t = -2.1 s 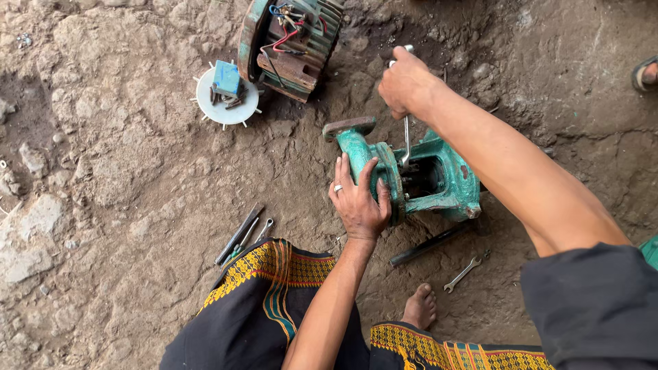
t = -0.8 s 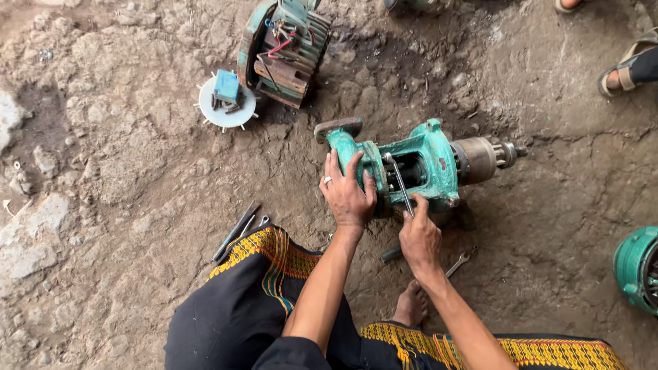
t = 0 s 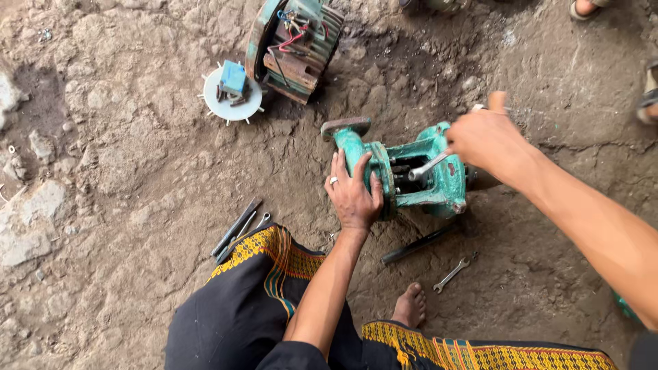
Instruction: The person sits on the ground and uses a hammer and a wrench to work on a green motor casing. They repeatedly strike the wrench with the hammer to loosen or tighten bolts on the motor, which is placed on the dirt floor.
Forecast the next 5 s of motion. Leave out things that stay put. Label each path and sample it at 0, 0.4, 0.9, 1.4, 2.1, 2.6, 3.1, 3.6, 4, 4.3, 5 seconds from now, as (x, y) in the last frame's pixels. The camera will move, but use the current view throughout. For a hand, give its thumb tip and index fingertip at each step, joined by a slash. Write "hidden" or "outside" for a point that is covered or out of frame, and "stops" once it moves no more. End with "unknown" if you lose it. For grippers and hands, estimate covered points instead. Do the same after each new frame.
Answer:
long silver ring wrench: (452, 148) (420, 111) (412, 109) (407, 104) (424, 112) (423, 188) (405, 199) (459, 165) (441, 123) (431, 115) (428, 177)
right hand: (451, 148)/(460, 150) (411, 113)/(425, 103) (405, 116)/(424, 105) (400, 112)/(413, 103) (412, 128)/(430, 114) (432, 202)/(432, 193) (407, 211)/(413, 199) (466, 164)/(455, 164) (448, 118)/(440, 126) (439, 107)/(423, 113) (436, 193)/(433, 183)

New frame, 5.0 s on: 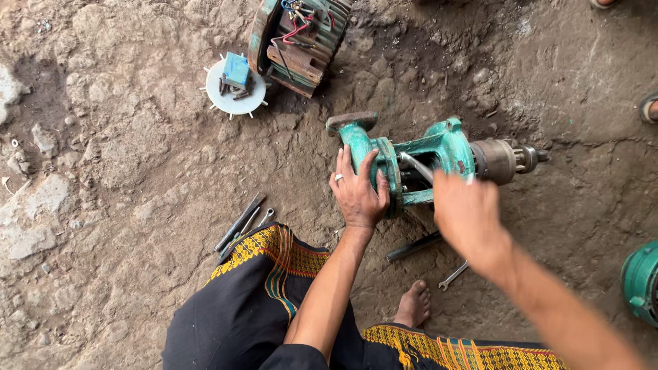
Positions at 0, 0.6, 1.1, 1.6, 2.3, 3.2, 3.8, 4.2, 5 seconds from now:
long silver ring wrench: (438, 181) (427, 200) (471, 179) (457, 178) (453, 179) (460, 187) (457, 175) stops
right hand: (446, 197)/(443, 187) (420, 214)/(419, 208) (461, 195)/(461, 182) (451, 195)/(450, 182) (463, 186)/(449, 188) (467, 190)/(455, 191) (465, 184)/(458, 188) (469, 185)/(459, 188) (470, 180)/(461, 185)

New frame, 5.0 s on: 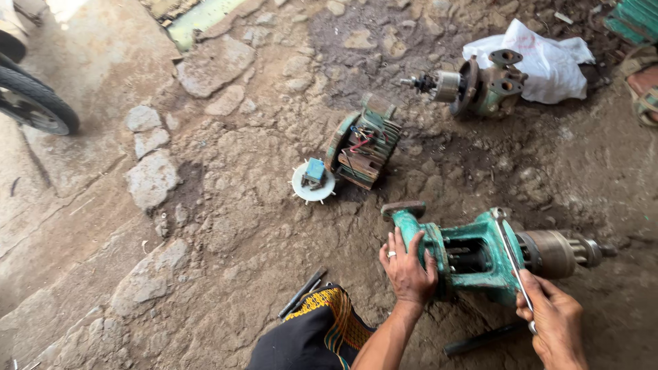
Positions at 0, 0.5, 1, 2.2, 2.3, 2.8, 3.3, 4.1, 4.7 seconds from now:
long silver ring wrench: (516, 268) (509, 261) (495, 215) (465, 279) (468, 279) (479, 292) (528, 221) (491, 210) (503, 241)
right hand: (526, 274)/(519, 280) (517, 259)/(517, 257) (505, 206)/(510, 220) (464, 293)/(474, 271) (466, 291)/(474, 269) (476, 298)/(485, 269) (519, 226)/(509, 225) (486, 218)/(483, 214) (503, 241)/(503, 246)

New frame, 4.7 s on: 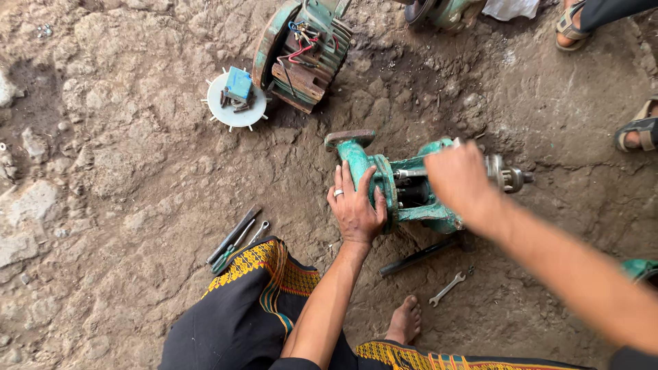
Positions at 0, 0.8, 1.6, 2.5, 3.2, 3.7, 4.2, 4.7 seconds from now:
long silver ring wrench: (442, 171) (463, 170) (436, 133) (421, 132) (402, 210) (420, 214) (458, 182) (433, 142)
right hand: (442, 171)/(441, 176) (456, 169)/(449, 171) (438, 134)/(438, 138) (408, 138)/(414, 140) (400, 223)/(407, 204) (418, 218)/(426, 195) (456, 180)/(452, 177) (441, 139)/(439, 144)

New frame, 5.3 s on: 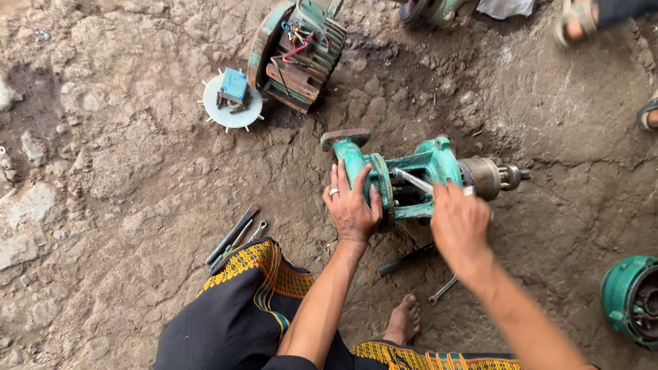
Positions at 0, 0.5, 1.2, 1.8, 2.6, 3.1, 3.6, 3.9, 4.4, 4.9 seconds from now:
long silver ring wrench: (438, 193) (422, 208) (421, 168) (388, 147) (406, 221) (441, 176) (412, 151) (411, 158) (395, 234) (387, 235)
left hand: (374, 187)/(366, 163) (369, 184)/(365, 163) (360, 183)/(356, 162) (357, 177)/(353, 156) (359, 171)/(355, 150) (362, 177)/(357, 156) (359, 178)/(355, 158) (357, 179)/(352, 158) (357, 177)/(354, 157) (356, 183)/(353, 162)
right hand: (445, 197)/(444, 192) (421, 220)/(423, 215) (415, 179)/(413, 175) (385, 151)/(391, 148) (405, 234)/(408, 223) (438, 176)/(441, 181) (403, 154)/(406, 155) (401, 171)/(403, 174) (392, 241)/(397, 233) (386, 244)/(394, 238)

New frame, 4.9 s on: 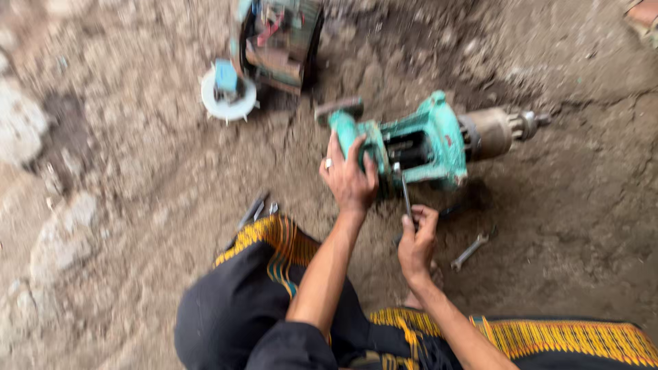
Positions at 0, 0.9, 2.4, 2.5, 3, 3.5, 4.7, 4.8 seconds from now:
long silver ring wrench: (407, 205) (439, 201) (413, 113) (412, 115) (442, 161) (417, 197) (442, 125) (429, 114)
right hand: (407, 213)/(415, 207) (428, 208)/(435, 201) (413, 124)/(413, 114) (412, 123)/(412, 115) (432, 170)/(431, 169) (415, 209)/(421, 193) (441, 131)/(442, 139) (427, 121)/(434, 125)

